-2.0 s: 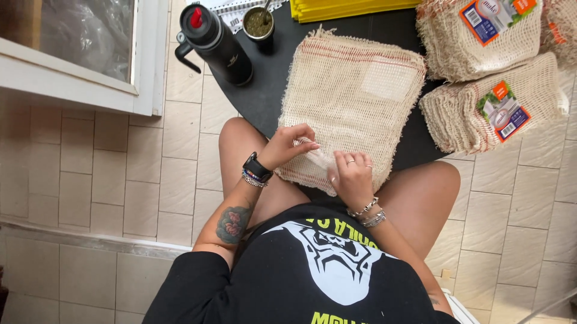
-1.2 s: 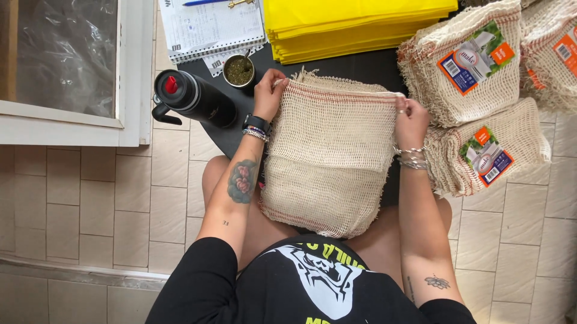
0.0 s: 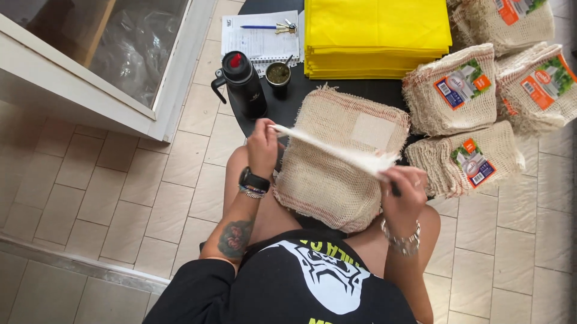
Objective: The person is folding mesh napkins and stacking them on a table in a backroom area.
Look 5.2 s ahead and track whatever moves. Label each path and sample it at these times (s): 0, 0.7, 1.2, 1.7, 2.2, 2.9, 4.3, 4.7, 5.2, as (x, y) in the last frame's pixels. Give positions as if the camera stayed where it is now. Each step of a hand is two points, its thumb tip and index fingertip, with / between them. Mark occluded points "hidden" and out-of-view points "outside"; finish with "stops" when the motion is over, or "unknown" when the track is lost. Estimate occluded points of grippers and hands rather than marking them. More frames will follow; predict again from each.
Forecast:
black thermos with red spout: (244, 85) (244, 85) (244, 85) (244, 85) (244, 85) (244, 85) (235, 91) (219, 88) (216, 76)
mesh napkin with blue and orange label: (335, 153) (363, 191) (357, 200) (360, 200) (371, 220) (483, 159) stops
left hand: (272, 129)/(276, 126) (341, 205)/(364, 189) (343, 204)/(353, 192) (338, 190)/(322, 189) (353, 216)/(369, 201) (439, 165)/(434, 155) (253, 63)/(228, 76) (261, 60)/(241, 64) (269, 56)/(250, 57)
right hand: (379, 175)/(382, 174) (364, 196)/(370, 195) (356, 193)/(366, 190) (376, 201)/(395, 208) (401, 247)/(388, 208) (510, 178)/(524, 147) (428, 216)/(444, 217) stops

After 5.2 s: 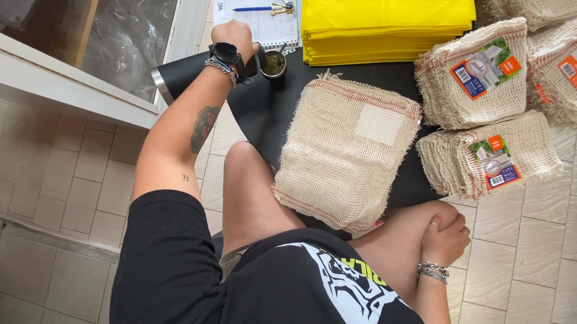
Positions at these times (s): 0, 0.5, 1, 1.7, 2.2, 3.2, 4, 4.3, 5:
black thermos with red spout: (206, 70) (205, 70) (202, 70) (204, 72) (211, 78) (236, 70) (245, 86) stops
left hand: (260, 44)/(239, 47) (260, 45)/(237, 46) (259, 42)/(234, 44) (259, 45)/(237, 45) (257, 45)/(234, 50) (213, 30)/(208, 58) (202, 77)/(210, 89) (209, 106)/(211, 112) (289, 208)/(288, 202)
right hand: (440, 217)/(459, 216) (440, 216)/(459, 217) (440, 217)/(459, 217) (440, 217)/(459, 217) (440, 217)/(459, 217) (438, 219)/(457, 219) (439, 219)/(458, 218) (397, 222)/(400, 215) (362, 229)/(364, 220)

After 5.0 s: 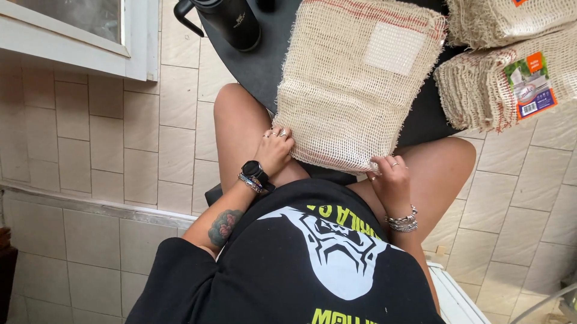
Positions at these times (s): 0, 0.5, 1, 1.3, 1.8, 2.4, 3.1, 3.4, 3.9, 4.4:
mesh napkin with orange label: (356, 88) (359, 75) (356, 65) (355, 56) (357, 59) (356, 48) (359, 92) (396, 63) (343, 101) (343, 107)
left hand: (290, 153)/(288, 147) (289, 99)/(285, 102) (312, 19)/(320, 8) (309, 11)/outside (303, 60)/(291, 33) (290, 78)/(290, 75) (326, 134)/(327, 106) (353, 38)/(381, 21) (286, 150)/(295, 147) (315, 97)/(316, 91)
right hand: (369, 170)/(372, 161) (396, 135)/(397, 130) (432, 43)/(427, 46) (429, 39)/(438, 16) (400, 84)/(423, 67) (410, 95)/(409, 89) (339, 137)/(341, 134) (439, 53)/(443, 54) (368, 160)/(363, 155) (374, 113)/(375, 110)

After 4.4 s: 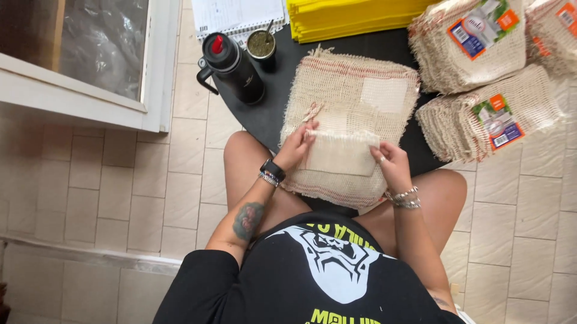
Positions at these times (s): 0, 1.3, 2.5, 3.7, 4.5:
mesh napkin with orange label: (341, 146) (336, 142) (515, 107) stops
mesh napkin with orange label: (350, 121) (350, 121) (350, 121) (347, 128) (345, 137)
left hand: (315, 137)/(315, 133) (309, 154)/(303, 152) (433, 162)/(437, 135) (301, 195)/(302, 184) (267, 168)/(270, 167)
right hand: (369, 149)/(369, 146) (378, 147)/(377, 149) (530, 141)/(545, 126) (377, 193)/(390, 192) (420, 197)/(428, 198)

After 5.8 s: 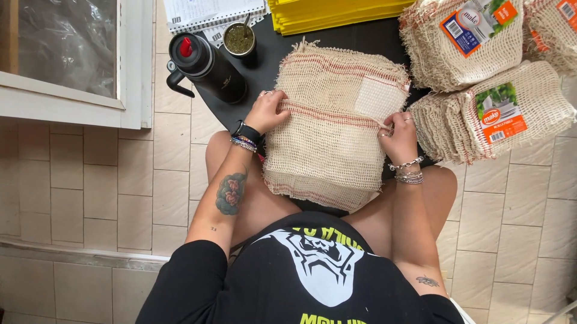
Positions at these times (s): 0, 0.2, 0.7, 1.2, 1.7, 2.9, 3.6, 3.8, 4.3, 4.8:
mesh napkin with orange label: (326, 142) (327, 141) (331, 170) (337, 200) (363, 172) (407, 160) (513, 108) stops
mesh napkin with orange label: hidden hidden (333, 124) (333, 124) (333, 124) (333, 124) (333, 124) (333, 127) (331, 135) (333, 144)
left hand: (288, 113)/(287, 101) (287, 117)/(280, 108) (283, 166)/(291, 157) (348, 215)/(343, 206) (365, 182)/(369, 159) (399, 168)/(407, 126) (300, 170)/(295, 165) (279, 177)/(269, 172) (291, 198)/(278, 177) (270, 173)/(277, 165)
right hand: (385, 132)/(388, 125) (384, 137)/(387, 131) (395, 164)/(401, 163) (349, 209)/(356, 209) (379, 198)/(369, 193) (448, 178)/(471, 160) (372, 190)/(373, 188) (356, 196)/(363, 200) (360, 200)/(376, 184) (383, 207)/(390, 205)

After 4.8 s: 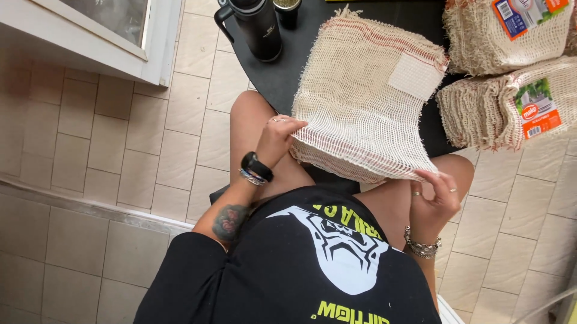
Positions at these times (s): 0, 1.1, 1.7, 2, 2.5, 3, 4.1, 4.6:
mesh napkin with orange label: (368, 108) (355, 119) (357, 121) (358, 129) (363, 144) (367, 156) (349, 151) (326, 155)
left hand: (296, 133)/(305, 126) (320, 76)/(323, 65) (320, 87)/(301, 83) (324, 106)/(310, 107) (368, 156)/(354, 157) (370, 164)/(371, 151) (313, 151)/(316, 134) (318, 111)/(324, 105)
right hand: (409, 175)/(417, 172) (413, 103)/(426, 96) (414, 117)/(423, 112) (419, 127)/(426, 132) (376, 147)/(383, 140) (377, 152)/(379, 136) (381, 134)/(387, 126) (356, 178)/(364, 165)

